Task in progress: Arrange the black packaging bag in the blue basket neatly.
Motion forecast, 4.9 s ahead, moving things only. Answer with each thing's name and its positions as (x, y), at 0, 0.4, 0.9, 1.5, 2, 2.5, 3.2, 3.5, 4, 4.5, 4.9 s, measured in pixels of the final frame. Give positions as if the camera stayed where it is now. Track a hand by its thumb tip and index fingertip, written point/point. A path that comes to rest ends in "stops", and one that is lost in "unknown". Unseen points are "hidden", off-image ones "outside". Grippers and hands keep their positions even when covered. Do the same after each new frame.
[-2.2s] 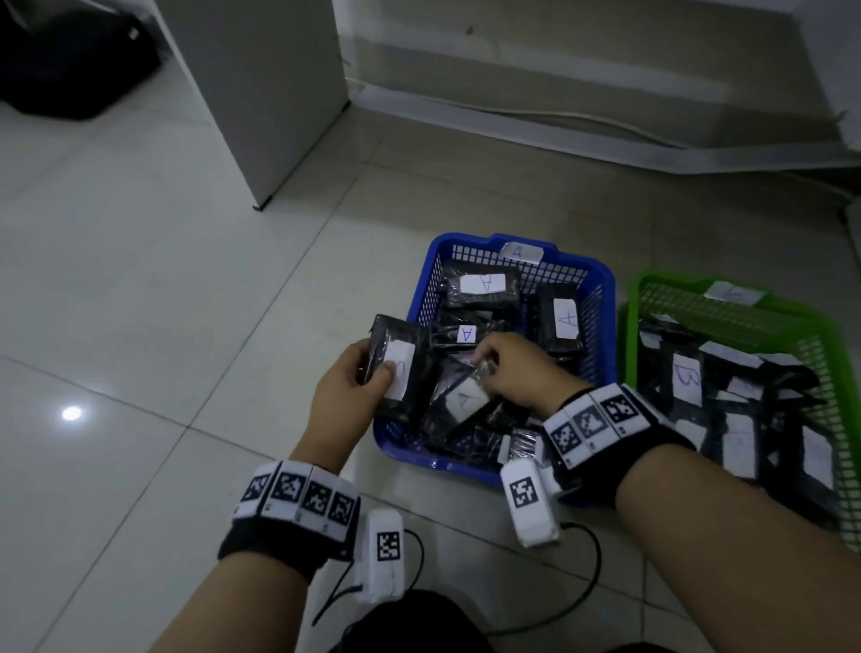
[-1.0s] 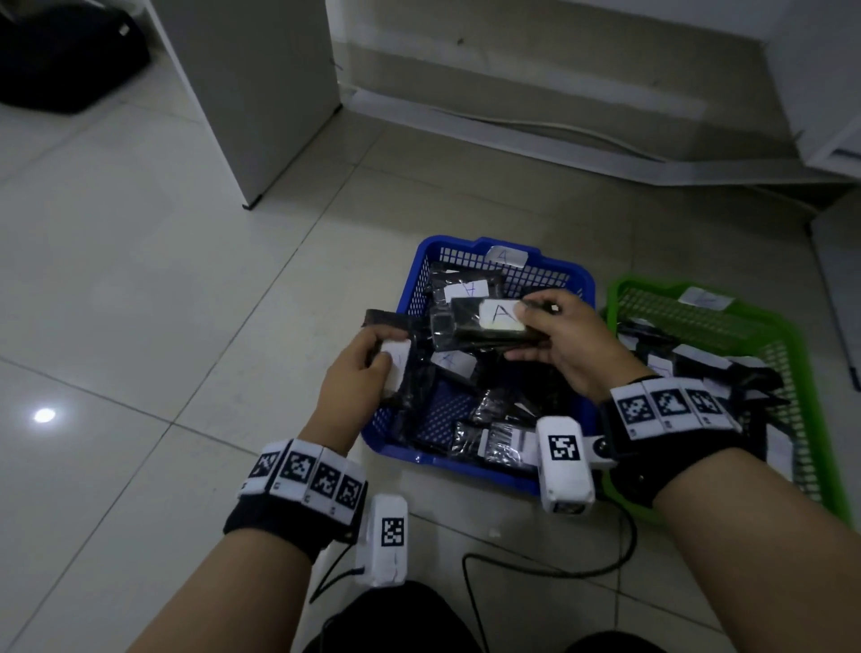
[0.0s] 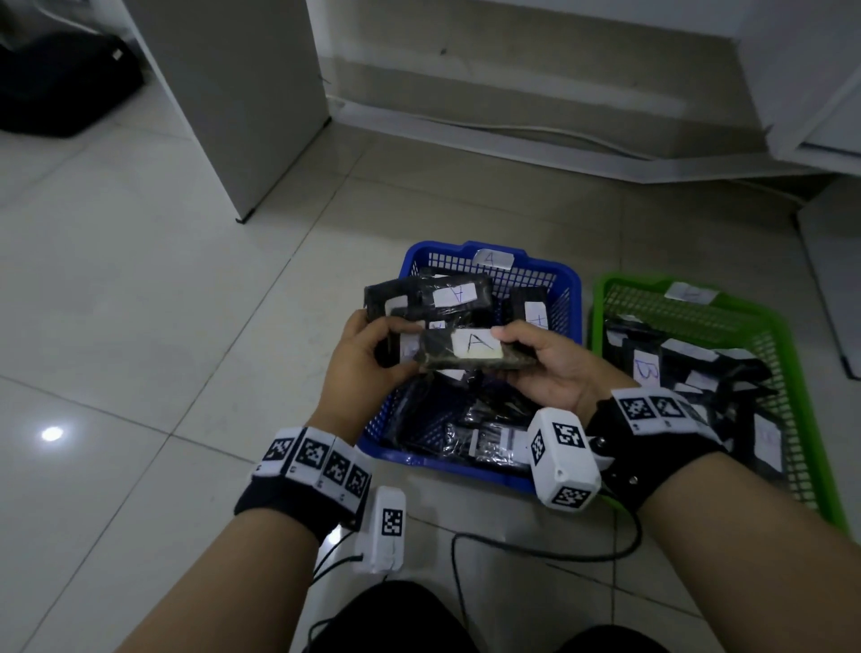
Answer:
bunch of black labelled bags: (401, 320) (391, 336) (323, 344) (333, 339) (334, 339) (325, 338) (332, 332) (331, 330) (341, 330) (403, 325) (419, 353)
olive-black bag labelled A: (476, 347) (437, 351) (367, 363) (374, 360) (373, 354) (366, 349) (372, 347) (372, 345) (379, 343) (434, 361) (527, 325)
black bag with small A label: (437, 330) (437, 330) (437, 330) hidden hidden hidden (434, 364) stops
narrow black bag labelled A: hidden hidden hidden hidden (433, 401) (397, 411) stops
left hand: (423, 367)/(418, 334) (407, 325)/(413, 333) (341, 350)/(340, 346) (351, 345)/(350, 340) (349, 341)/(350, 339) (341, 338)/(345, 336) (347, 335)/(349, 334) (347, 333)/(350, 330) (354, 333)/(358, 330) (419, 338)/(420, 330) (430, 360)/(434, 344)
right hand: (490, 334)/(473, 329) (455, 332)/(448, 315) (412, 387)/(408, 378) (413, 438)/(428, 426) (443, 387)/(441, 384) (425, 392)/(427, 378) (440, 387)/(451, 340) (447, 379)/(457, 339) (440, 370)/(444, 336) (430, 368)/(429, 339) (534, 310)/(535, 318)

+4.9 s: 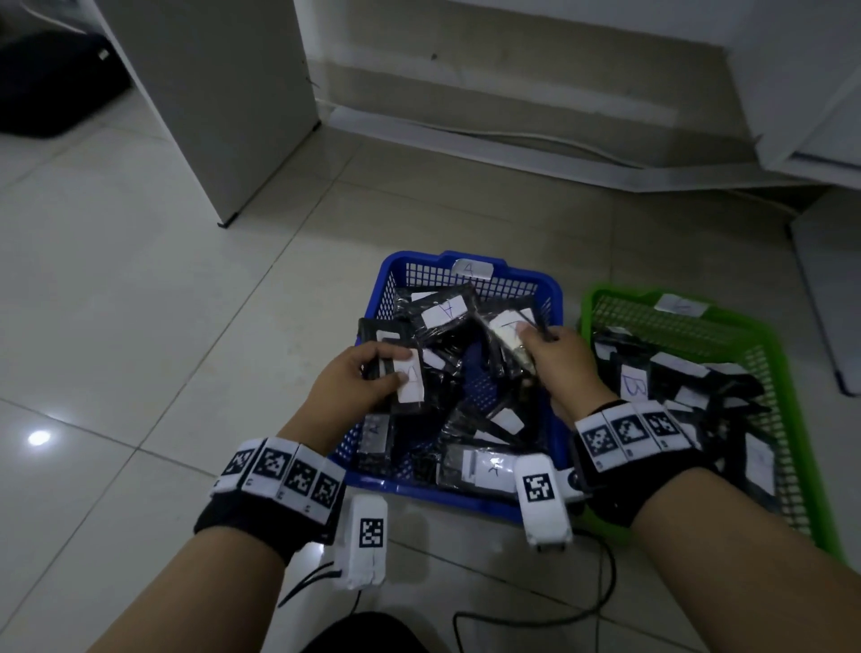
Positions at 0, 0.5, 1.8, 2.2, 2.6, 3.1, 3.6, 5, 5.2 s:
bunch of black labelled bags: (397, 366) (431, 334) (390, 292) (351, 332) (353, 329) (354, 329) (350, 329) (361, 329) (375, 332)
olive-black bag labelled A: (511, 337) (503, 322) (528, 319) stops
black bag with small A label: (414, 378) (412, 381) (412, 381) (406, 380) (400, 386) (409, 379) (407, 361) (418, 331) (418, 329)
left hand: (408, 373)/(412, 357) (428, 342)/(425, 285) (383, 300)/(365, 260) (338, 338)/(326, 301) (340, 337)/(327, 302) (341, 337)/(327, 301) (340, 336)/(327, 302) (351, 335)/(340, 294) (366, 337)/(361, 299)
right hand: (519, 322)/(520, 330) (524, 334)/(527, 306) (448, 346)/(435, 319) (415, 402)/(425, 348) (417, 404)/(414, 347) (418, 394)/(412, 341) (413, 370)/(410, 323) (432, 399)/(413, 361) (429, 343)/(415, 330)

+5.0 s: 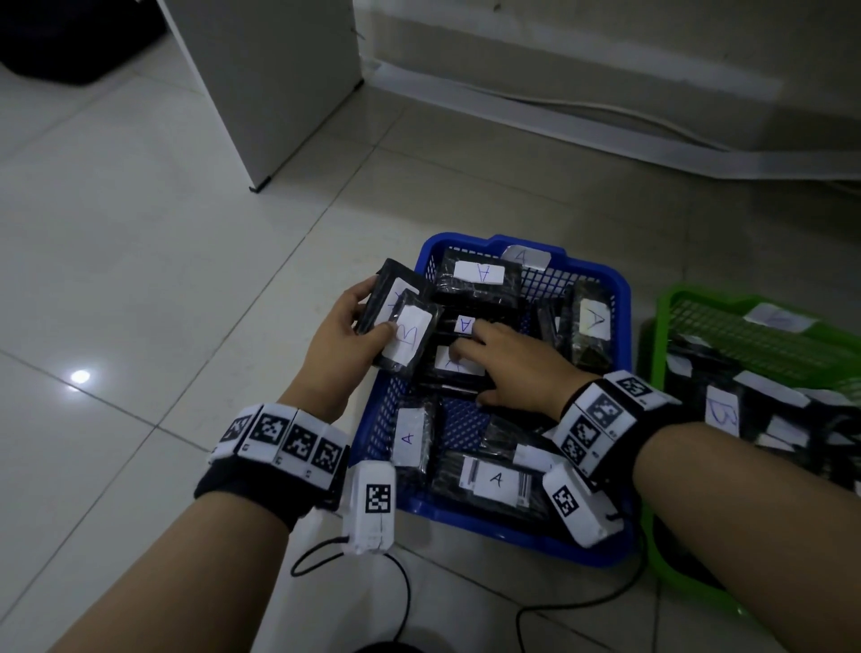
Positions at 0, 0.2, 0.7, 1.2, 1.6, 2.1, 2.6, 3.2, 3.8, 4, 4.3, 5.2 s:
bunch of black labelled bags: (402, 319) (419, 324) (463, 360) (457, 372) (461, 392) (473, 439) (467, 451) stops
black bag with barcode A label: (490, 482) (490, 482) (490, 482) (493, 478) (569, 389) (573, 403) (486, 385) (474, 379) (449, 339) (467, 323) (477, 332) (478, 366)
shiny black bag labelled A: (533, 455) (533, 455) (533, 455) (549, 450) (564, 445) (572, 458) (507, 436) (502, 435) (476, 383) (467, 366) (463, 358) (455, 390)
left hand: (392, 325)/(382, 278) (409, 331)/(406, 286) (470, 401)/(453, 344) (463, 391)/(441, 361) (466, 410)/(438, 358) (463, 452)/(442, 395) (427, 438)/(434, 399) (433, 471)/(439, 399) (445, 417)/(448, 383) (439, 414)/(451, 366) (440, 402)/(450, 374) (400, 393)/(405, 363)
right hand: (475, 403)/(456, 359) (478, 341)/(462, 323) (502, 351)/(496, 342) (502, 506)/(503, 439) (564, 401)/(559, 388) (566, 410)/(560, 387) (479, 394)/(477, 364) (480, 383)/(481, 364) (463, 345)/(462, 314) (477, 331)/(476, 305) (492, 332)/(491, 315) (462, 412)/(466, 410)

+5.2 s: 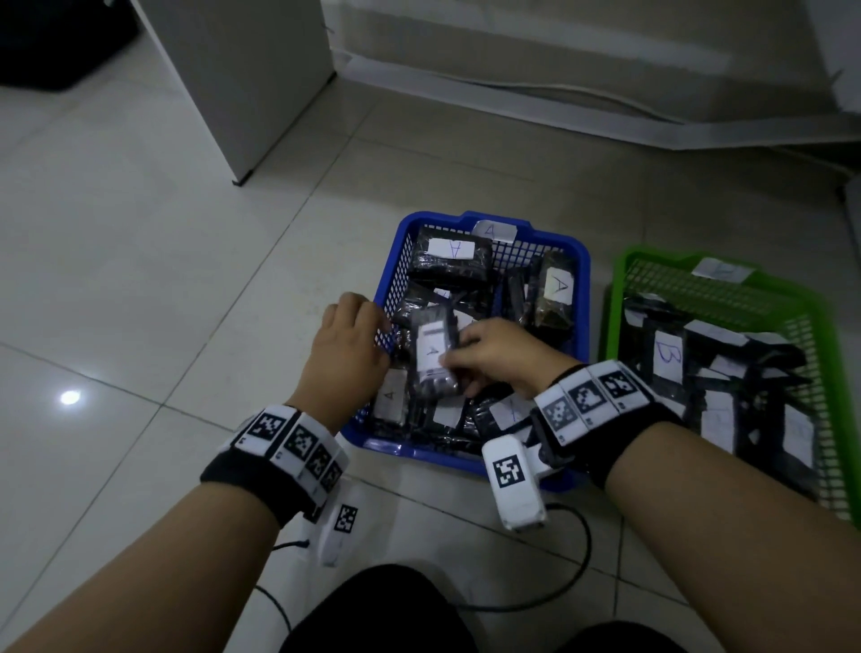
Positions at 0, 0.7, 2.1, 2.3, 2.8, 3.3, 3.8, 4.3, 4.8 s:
black bag with barcode A label: (455, 318) (455, 318) (455, 318) (455, 318) (455, 318) (453, 333) (452, 328) (449, 346) (442, 337)
shiny black bag labelled A: (433, 350) hidden (446, 402) (444, 404) (438, 409) (444, 413) stops
black bag with purple A label: hidden (510, 443) (502, 427) (501, 427) (532, 406) (515, 418) (524, 416) (539, 384) (555, 373)
left hand: (383, 354)/(387, 328) (460, 435)/(470, 412) (422, 406)/(446, 360) (440, 413)/(462, 344) (435, 404)/(457, 349) (444, 405)/(464, 356) (454, 358)/(452, 315) (456, 348)/(465, 311) (488, 356)/(489, 366)
right hand: (440, 367)/(443, 365) (522, 411)/(512, 391) (492, 431)/(503, 393) (481, 433)/(501, 389) (504, 376)/(525, 387) (494, 387)/(517, 365) (512, 385)/(531, 369) (523, 351)/(537, 335) (546, 332)/(544, 326)

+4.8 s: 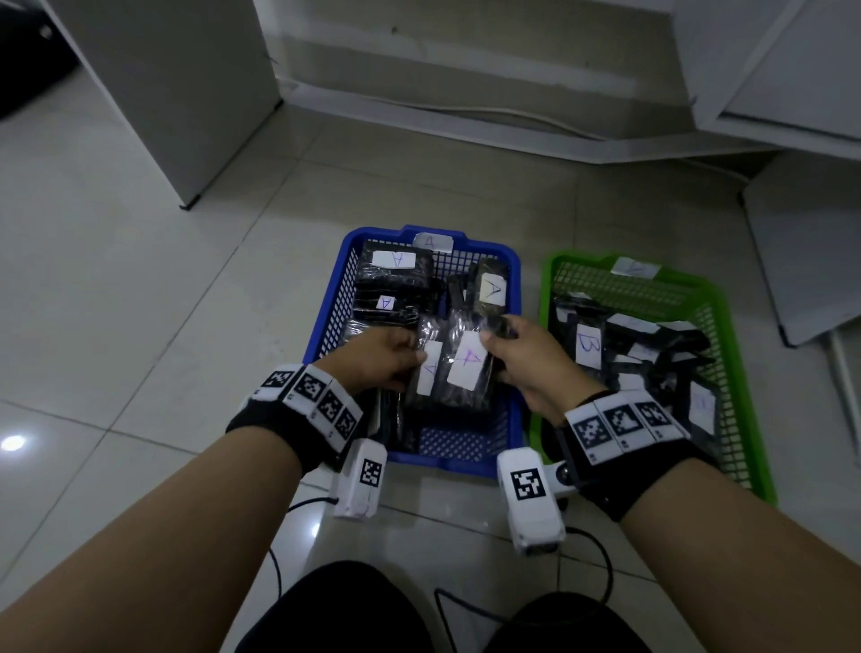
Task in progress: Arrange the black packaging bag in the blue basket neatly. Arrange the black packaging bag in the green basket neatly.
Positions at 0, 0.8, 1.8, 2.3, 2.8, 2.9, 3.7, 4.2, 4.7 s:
black bag with purple A label: (467, 361) (458, 405) (446, 410) (467, 412) (462, 423) (461, 400) stops
left hand: (426, 356)/(428, 366) (466, 404)/(443, 366) (436, 411)/(438, 369) (424, 406)/(439, 380) (419, 410)/(448, 380) (418, 377)/(438, 363) (309, 353)/(307, 337) (525, 384)/(533, 373) (579, 397)/(553, 391)
right hand: (477, 330)/(475, 325) (514, 328)/(498, 320) (485, 337)/(488, 331) (471, 385)/(468, 377) (467, 386)/(462, 372) (470, 356)/(470, 344) (448, 476)/(448, 450) (592, 412)/(600, 369) (619, 414)/(646, 381)

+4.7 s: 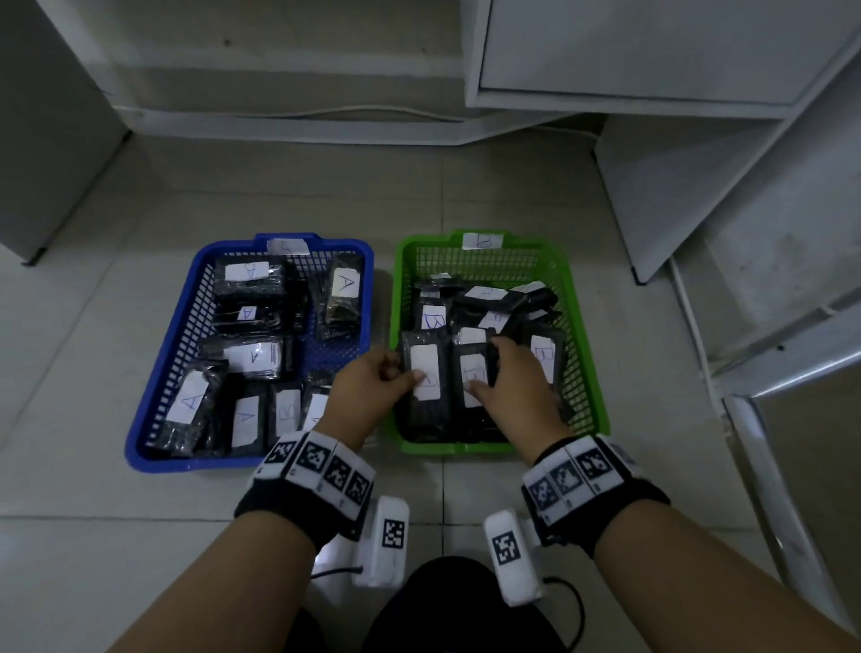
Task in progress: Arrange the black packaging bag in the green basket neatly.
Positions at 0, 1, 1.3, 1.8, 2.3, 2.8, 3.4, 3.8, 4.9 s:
black bag labelled B: (425, 380) (436, 317) (428, 300) (433, 304) hidden hidden hidden hidden hidden
large black bag labelled B: (474, 381) (480, 321) (467, 315) (468, 312) (410, 296) (403, 296) (404, 296) (403, 295) (406, 310)
small black bag with white label: (490, 299) hidden hidden hidden (483, 294) (484, 250) (438, 274) (467, 267) (478, 264)
left hand: (422, 374)/(403, 374) (437, 313)/(423, 318) (430, 328)/(427, 322) (433, 312)/(444, 314) (421, 291)/(409, 298) (411, 279)/(379, 281) (413, 283)/(384, 283) (413, 280)/(380, 282) (399, 265)/(400, 271)
right hand: (466, 381)/(490, 345) (477, 308)/(467, 310) (472, 291)/(460, 292) (475, 295)/(459, 296) (479, 291)/(487, 292) (492, 258)/(491, 254) (435, 281)/(442, 291) (467, 273)/(473, 271) (479, 271)/(468, 262)

